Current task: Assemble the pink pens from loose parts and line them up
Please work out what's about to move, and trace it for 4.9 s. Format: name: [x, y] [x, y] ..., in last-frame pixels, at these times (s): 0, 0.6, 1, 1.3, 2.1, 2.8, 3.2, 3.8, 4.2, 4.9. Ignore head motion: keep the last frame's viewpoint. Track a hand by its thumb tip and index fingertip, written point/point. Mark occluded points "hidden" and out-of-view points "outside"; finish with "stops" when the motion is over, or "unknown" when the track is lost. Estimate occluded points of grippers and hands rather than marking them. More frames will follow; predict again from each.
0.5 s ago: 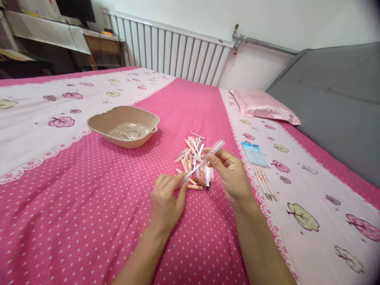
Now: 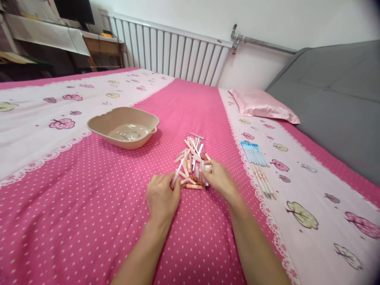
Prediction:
pink pen grip section with refill: [177, 173] [187, 158] [185, 162] [184, 165] [180, 172] [182, 169] [186, 174] stops
translucent pink pen barrel: [202, 167] hidden hidden hidden [205, 169] [210, 150] [212, 147] [200, 153] stops
left hand: [178, 177]/[177, 177] [195, 159]/[188, 164] [232, 139]/[225, 193] [227, 137]/[220, 187] [176, 176]/[171, 175] [179, 177]/[178, 175] [183, 180]/[184, 177] [184, 181]/[185, 177] [183, 180]/[186, 181] [184, 181]/[188, 181]
right hand: [201, 169]/[203, 164] [207, 152]/[204, 161] [311, 159]/[237, 188] [306, 156]/[245, 192] [200, 176]/[204, 176] [205, 154]/[202, 160] [207, 151]/[202, 155] [195, 159]/[191, 164] [195, 160]/[188, 162] [193, 164]/[186, 161]

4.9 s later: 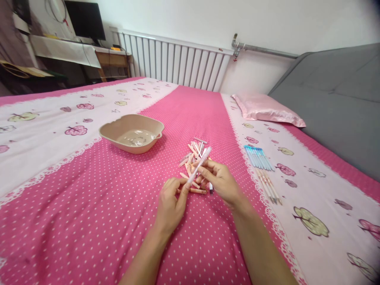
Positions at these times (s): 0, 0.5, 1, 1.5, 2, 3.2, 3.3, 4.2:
left hand: [189, 184]/[193, 184] [191, 186]/[194, 187] [193, 185]/[204, 190] [199, 189]/[199, 190] [199, 189]/[197, 190] [202, 191]/[203, 185] [202, 191]/[204, 185] [199, 189]/[205, 186]
right hand: [197, 168]/[191, 165] [198, 168]/[193, 169] [200, 169]/[194, 170] [198, 171]/[198, 173] [195, 173]/[196, 169] [196, 173]/[194, 161] stops

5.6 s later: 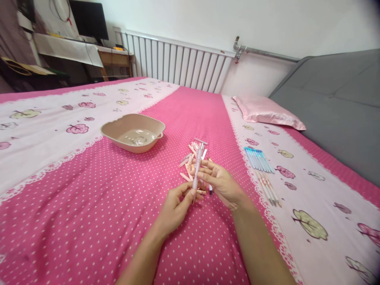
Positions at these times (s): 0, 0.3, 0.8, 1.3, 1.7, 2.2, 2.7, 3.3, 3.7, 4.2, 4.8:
pink pen grip section with refill: [195, 183] [195, 185] [194, 185] [195, 184] [194, 186] [195, 186] [195, 186] [197, 180] [199, 181] [197, 183] [194, 198]
translucent pink pen barrel: [198, 161] [198, 162] [197, 161] [198, 161] [197, 164] [197, 162] [197, 163] [208, 155] [208, 154] [205, 155] [196, 164]
left hand: [198, 190]/[205, 186] [202, 192]/[204, 187] [199, 190]/[206, 185] [201, 192]/[205, 188] [202, 192]/[199, 194] [201, 192]/[206, 187] [202, 194]/[202, 193] [194, 186]/[206, 193] [199, 191]/[203, 202] [202, 195]/[202, 197] [196, 193]/[204, 194]
right hand: [196, 174]/[194, 162] [194, 175]/[194, 163] [197, 170]/[190, 163] [195, 174]/[192, 163] [194, 177]/[193, 165] [196, 176]/[190, 166] [194, 178]/[192, 166] [204, 166]/[200, 157] [204, 166]/[200, 157] [202, 167]/[198, 158] [196, 177]/[188, 165]

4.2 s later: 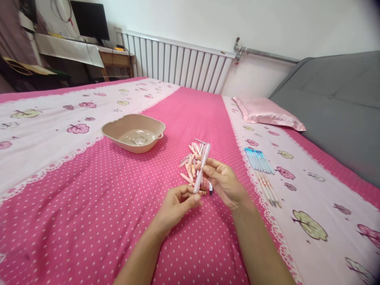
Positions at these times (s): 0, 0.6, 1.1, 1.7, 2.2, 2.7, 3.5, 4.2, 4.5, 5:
pink pen grip section with refill: [198, 184] [195, 198] [193, 197] [193, 194] [178, 176] [192, 166] [298, 207] [279, 193] stops
translucent pink pen barrel: [205, 156] [196, 164] [196, 165] [194, 162] [163, 157] [184, 147] [296, 192] [274, 178] stops
left hand: [202, 195]/[202, 198] [196, 193]/[204, 194] [197, 195]/[197, 200] [197, 192]/[199, 194] [181, 178]/[183, 175] [185, 184]/[181, 175] [183, 237]/[179, 206] stops
right hand: [202, 167]/[198, 158] [196, 177]/[188, 166] [195, 177]/[188, 165] [193, 176]/[188, 166] [180, 189]/[183, 180] [194, 172]/[193, 170] [302, 206]/[301, 205] [284, 200]/[285, 200] stops

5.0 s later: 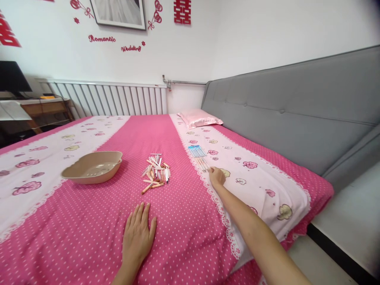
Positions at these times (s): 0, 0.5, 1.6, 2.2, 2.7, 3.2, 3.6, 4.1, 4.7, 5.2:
white pen refill: hidden hidden hidden hidden hidden hidden hidden hidden [157, 161] [160, 151]
left hand: [154, 219]/[148, 205] [154, 219]/[148, 204] [155, 221]/[150, 207] [154, 223]/[150, 209] [154, 223]/[149, 209] [154, 223]/[149, 209] [136, 193]/[138, 198] [153, 170]/[156, 170] [158, 171]/[159, 171] [154, 167]/[155, 168]
right hand: [209, 169]/[212, 170] [209, 169]/[211, 170] [252, 187]/[258, 185] [260, 204]/[271, 202] [258, 202]/[269, 201] unknown

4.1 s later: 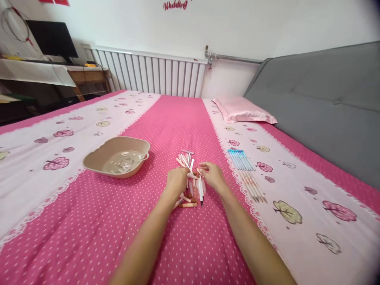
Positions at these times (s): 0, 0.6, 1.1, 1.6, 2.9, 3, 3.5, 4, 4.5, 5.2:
translucent pink pen grip section: hidden hidden [190, 170] [191, 166] [191, 165] [191, 164] [191, 166] [180, 161] [176, 162] [167, 164]
white pen refill: hidden [189, 160] [198, 150] [213, 142] [195, 156] [194, 156] [192, 157] [178, 153] [174, 153] [164, 156]
left hand: [186, 175]/[188, 175] [190, 175]/[191, 175] [187, 171]/[187, 172] [191, 167]/[193, 165] [191, 167]/[194, 165] [191, 167]/[194, 165] [194, 169]/[193, 164] [183, 165]/[184, 160] [178, 167]/[180, 161] [168, 167]/[170, 163]
right hand: [202, 170]/[199, 166] [191, 169]/[188, 166] [198, 155]/[196, 150] [209, 146]/[207, 145] [199, 156]/[196, 144] [200, 155]/[195, 144] [198, 157]/[190, 148] [206, 164]/[202, 160] [202, 171]/[202, 170] [196, 185]/[199, 178]

